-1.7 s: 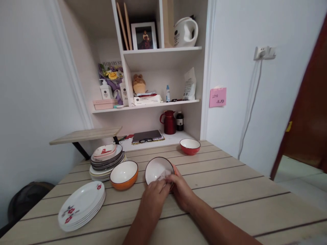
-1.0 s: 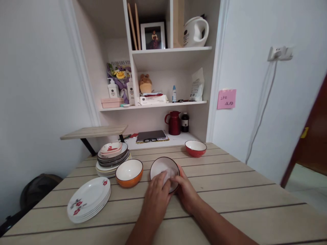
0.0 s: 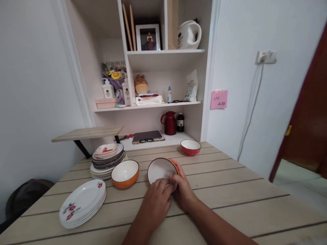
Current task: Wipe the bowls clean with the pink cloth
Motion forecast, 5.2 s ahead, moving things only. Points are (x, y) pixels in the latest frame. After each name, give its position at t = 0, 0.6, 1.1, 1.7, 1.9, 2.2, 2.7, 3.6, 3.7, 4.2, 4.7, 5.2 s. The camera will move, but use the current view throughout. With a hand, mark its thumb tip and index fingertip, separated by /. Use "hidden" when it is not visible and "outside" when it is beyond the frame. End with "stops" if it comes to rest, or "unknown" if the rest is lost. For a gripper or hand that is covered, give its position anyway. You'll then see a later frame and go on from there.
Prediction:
orange bowl with white interior: (163, 176) (157, 174) (166, 174) (160, 173) (162, 174) (165, 177) (163, 174) (155, 173) (157, 174) (166, 175) (156, 174) (167, 176)
pale pink cloth: (169, 177) (162, 177) (167, 174) (165, 176) (166, 176) (163, 176) (165, 175) (158, 176) (159, 177) (164, 172) (160, 176) (164, 172)
left hand: (168, 198)/(175, 186) (165, 187)/(168, 185) (168, 189)/(172, 185) (169, 191)/(172, 183) (170, 191)/(174, 183) (165, 190)/(169, 188) (167, 190)/(171, 185) (167, 189)/(170, 184) (168, 189)/(171, 187) (165, 188)/(169, 183) (167, 189)/(170, 181) (166, 186)/(169, 184)
right hand: (170, 178)/(170, 159) (164, 180)/(167, 160) (173, 171)/(171, 156) (165, 177)/(167, 161) unknown

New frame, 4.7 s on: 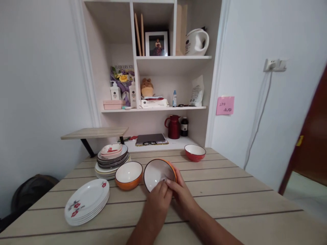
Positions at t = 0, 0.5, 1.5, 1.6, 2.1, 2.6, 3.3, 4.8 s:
orange bowl with white interior: (160, 177) (171, 180) (164, 179) (163, 179) (169, 180) (162, 175) (170, 179) (168, 178)
right hand: (167, 180)/(170, 164) (178, 175)/(176, 162) unknown

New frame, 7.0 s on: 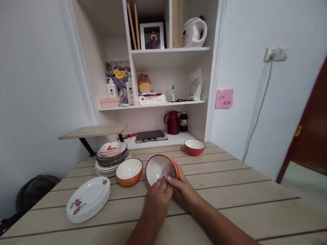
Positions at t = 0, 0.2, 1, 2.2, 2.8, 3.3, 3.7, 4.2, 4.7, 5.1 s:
orange bowl with white interior: (162, 172) (162, 176) (167, 175) (169, 166) (174, 167) (166, 160) (172, 164) (172, 164) (165, 162) (174, 165)
pale pink cloth: (165, 175) (166, 176) (165, 172) (170, 162) (170, 163) (170, 161) (170, 163) (171, 162) (169, 163) (173, 163)
left hand: (170, 187)/(174, 182) (172, 188)/(175, 182) (164, 190)/(171, 185) (163, 177)/(172, 168) (168, 176)/(172, 174) (169, 175)/(173, 170) (171, 176)/(175, 173) (169, 177)/(174, 172) (169, 177)/(173, 171) (171, 177)/(176, 174)
right hand: (167, 177)/(169, 160) (168, 173)/(167, 163) (173, 171)/(172, 162) (174, 163)/(173, 152) (179, 163)/(174, 153) (171, 164)/(171, 152) (178, 160)/(174, 152) (179, 163)/(177, 149) (172, 168)/(170, 153) (181, 154)/(175, 151)

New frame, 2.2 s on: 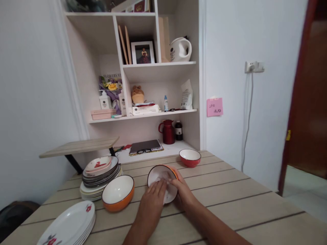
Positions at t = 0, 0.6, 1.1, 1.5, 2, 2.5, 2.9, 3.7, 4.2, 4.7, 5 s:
orange bowl with white interior: (163, 183) (168, 185) (160, 177) (167, 181) (166, 181) (159, 179) (168, 182) (158, 179) (165, 182) stops
left hand: (158, 196)/(167, 185) (164, 196)/(168, 193) (164, 195)/(168, 188) (166, 196)/(171, 192) (164, 197)/(170, 190) (164, 197)/(168, 189) (166, 197)/(172, 193) (164, 196)/(168, 188) (166, 197)/(173, 191) (163, 197)/(169, 192) (164, 196)/(170, 192)
right hand: (169, 180)/(168, 166) (174, 179)/(168, 167) (165, 182)/(166, 166) (172, 177)/(168, 167) (173, 180)/(172, 163) (166, 187)/(164, 168) (174, 169)/(169, 166) (172, 184)/(166, 166) (170, 177)/(168, 166) (168, 185)/(167, 170) (167, 186)/(168, 167)

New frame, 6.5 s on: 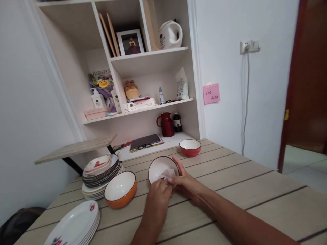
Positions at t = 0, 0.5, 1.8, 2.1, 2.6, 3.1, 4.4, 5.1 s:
left hand: (167, 190)/(173, 184) (171, 191)/(176, 180) (170, 190)/(176, 184) (170, 191)/(174, 186) (164, 188)/(169, 179) (170, 190)/(178, 180) (168, 188)/(173, 177) (169, 189)/(173, 182)
right hand: (169, 180)/(171, 159) (168, 169)/(164, 161) (171, 166)/(167, 159) (173, 169)/(168, 161) (172, 179)/(168, 155) (169, 168)/(166, 160) (165, 178)/(165, 159) (172, 171)/(167, 156)

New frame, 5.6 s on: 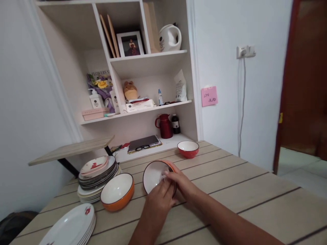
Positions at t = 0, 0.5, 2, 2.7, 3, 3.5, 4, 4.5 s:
orange bowl with white interior: (160, 180) (169, 182) (166, 178) (169, 179) (171, 182) (158, 176) (164, 180) (169, 182)
left hand: (174, 193)/(175, 183) (176, 198)/(175, 192) (168, 192)/(173, 187) (172, 192)/(177, 187) (172, 195)/(175, 192) (167, 191)/(170, 184) (173, 195)/(178, 186) (170, 196)/(174, 192)
right hand: (165, 172)/(162, 161) (173, 173)/(168, 160) (173, 171)/(167, 159) (171, 169)/(167, 161) (174, 173)/(169, 160) (174, 176)/(164, 160) (170, 171)/(165, 159) (174, 168)/(168, 159)

